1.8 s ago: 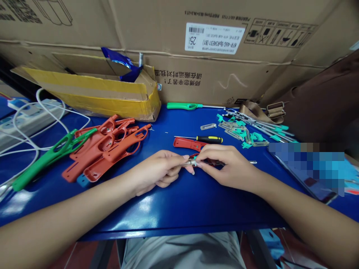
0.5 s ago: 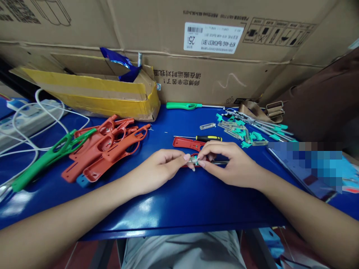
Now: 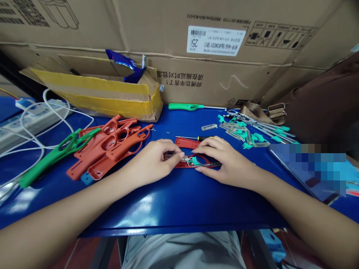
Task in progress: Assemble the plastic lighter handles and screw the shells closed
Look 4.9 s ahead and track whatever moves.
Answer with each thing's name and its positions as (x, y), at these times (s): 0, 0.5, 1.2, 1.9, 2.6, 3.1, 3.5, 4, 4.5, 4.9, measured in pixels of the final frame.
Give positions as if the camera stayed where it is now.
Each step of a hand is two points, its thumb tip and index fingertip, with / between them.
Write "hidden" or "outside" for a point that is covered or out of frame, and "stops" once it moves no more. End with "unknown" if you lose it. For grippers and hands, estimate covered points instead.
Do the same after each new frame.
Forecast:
left hand: (184, 155)/(183, 161) (186, 160)/(188, 161) (186, 166)/(188, 161) (187, 165)/(190, 160) (188, 165)/(195, 164) (189, 165)/(199, 164) (187, 166)/(197, 165) (185, 165)/(197, 165) (177, 162)/(180, 162) (168, 161)/(176, 160)
right hand: (198, 168)/(192, 155) (201, 166)/(193, 159) (202, 167)/(195, 159) (205, 164)/(204, 163) (203, 165)/(202, 165) (205, 161)/(204, 163) (207, 161)/(205, 163) (206, 161)/(204, 162) (215, 159)/(211, 160) (213, 153)/(206, 155)

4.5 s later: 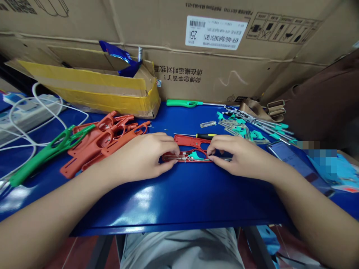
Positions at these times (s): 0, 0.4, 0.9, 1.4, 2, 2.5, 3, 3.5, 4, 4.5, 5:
red lighter cover shell: (192, 141) (192, 141) (192, 142) (193, 147) (192, 153) (184, 139) (184, 139) (184, 138) (184, 140) (184, 140) (169, 120)
left hand: (175, 159)/(178, 159) (165, 159)/(174, 157) (177, 155)/(179, 148) (178, 150)/(182, 140) (178, 162)/(182, 149) (178, 148)/(175, 144) (179, 150)/(176, 147) (177, 148)/(175, 148) (178, 148)/(174, 149) (179, 148)/(177, 145) (174, 146)/(162, 144)
right hand: (213, 157)/(209, 157) (212, 151)/(204, 152) (209, 148)/(208, 150) (205, 144)/(201, 140) (201, 159)/(196, 146) (207, 163)/(202, 166) (207, 162)/(201, 165) (206, 162)/(200, 166) (200, 170)/(189, 157) (198, 169)/(187, 156) (199, 174)/(185, 157)

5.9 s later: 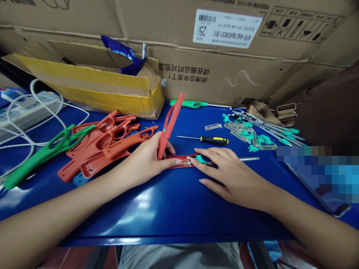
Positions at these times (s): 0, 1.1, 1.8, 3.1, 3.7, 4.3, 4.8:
red lighter cover shell: (169, 126) (168, 126) (170, 128) (192, 149) (191, 158) stops
red lighter base shell: (184, 162) (187, 161) (188, 160) (192, 161) stops
left hand: (182, 159)/(171, 152) (181, 158)/(172, 151) (181, 158)/(171, 150) (180, 158)/(174, 149) (177, 167)/(174, 158) stops
right hand: (203, 180)/(191, 163) (213, 167)/(207, 170) (218, 156)/(209, 138) (220, 150)/(219, 148) (218, 160)/(217, 158) (218, 160)/(218, 159) (219, 158)/(218, 156)

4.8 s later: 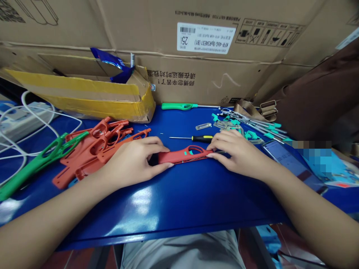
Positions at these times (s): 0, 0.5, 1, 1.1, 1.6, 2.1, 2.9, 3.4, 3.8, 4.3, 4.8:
red lighter cover shell: (183, 155) (183, 157) (183, 147) (183, 149) (182, 154) (182, 155) (183, 151) (173, 149) (164, 130) (173, 143) (173, 143)
red lighter base shell: (184, 161) (184, 162) (183, 159) (183, 159) (182, 160) (182, 160) (181, 159) (181, 159) (177, 158) stops
left hand: (171, 164)/(170, 155) (172, 165)/(169, 156) (173, 156)/(171, 145) (173, 156)/(171, 146) (171, 161)/(169, 154) (172, 161)/(171, 154) (168, 145)/(164, 156) (174, 154)/(176, 162) (174, 153)/(157, 151) (174, 164)/(163, 158) (175, 165)/(163, 157)
right hand: (209, 155)/(208, 153) (207, 157)/(208, 157) (211, 148)/(211, 146) (210, 149)/(210, 148) (207, 154)/(208, 154) (206, 155)/(207, 156) (212, 139)/(217, 152) (205, 149)/(194, 139) (196, 167)/(185, 153) (197, 167)/(187, 147) (199, 173)/(184, 157)

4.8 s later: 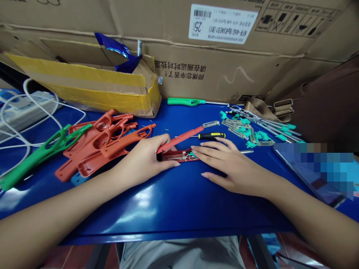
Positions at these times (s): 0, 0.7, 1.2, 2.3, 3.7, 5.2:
red lighter cover shell: (179, 140) (181, 148) (180, 150) (182, 152) (172, 151) (189, 155)
red lighter base shell: (183, 157) (187, 158) (185, 159) (187, 160) (190, 158) (190, 161)
left hand: (180, 163)/(168, 155) (175, 153)/(166, 156) (181, 161)/(172, 154) (181, 161)/(175, 157) (174, 140)/(184, 161) (178, 164)/(179, 155)
right hand: (205, 174)/(191, 155) (216, 157)/(212, 143) (210, 155)/(208, 151) (207, 168)/(197, 158) (218, 148)/(210, 127) (220, 156)/(217, 157)

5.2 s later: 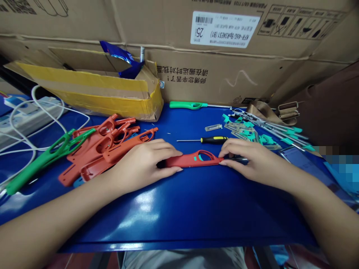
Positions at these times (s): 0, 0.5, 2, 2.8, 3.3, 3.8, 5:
red lighter cover shell: (192, 159) (192, 159) (191, 157) (195, 158) (191, 163) (191, 169) (189, 164)
red lighter base shell: (192, 165) (192, 165) (191, 162) (195, 153) (191, 156) (192, 163) (189, 160)
lighter mechanism with teal trigger and metal tube: (201, 158) (201, 158) (198, 156) (205, 160) (210, 163) hidden hidden
left hand: (180, 169)/(181, 159) (181, 168)/(182, 159) (175, 165)/(178, 157) (185, 163)/(185, 157) (188, 171)/(194, 149) (190, 180)/(191, 161) (186, 171)/(191, 167)
right hand: (223, 160)/(221, 161) (221, 161)/(220, 161) (213, 164)/(218, 162) (214, 160)/(213, 156) (206, 156)/(206, 163) (202, 175)/(194, 158) (208, 165)/(204, 161)

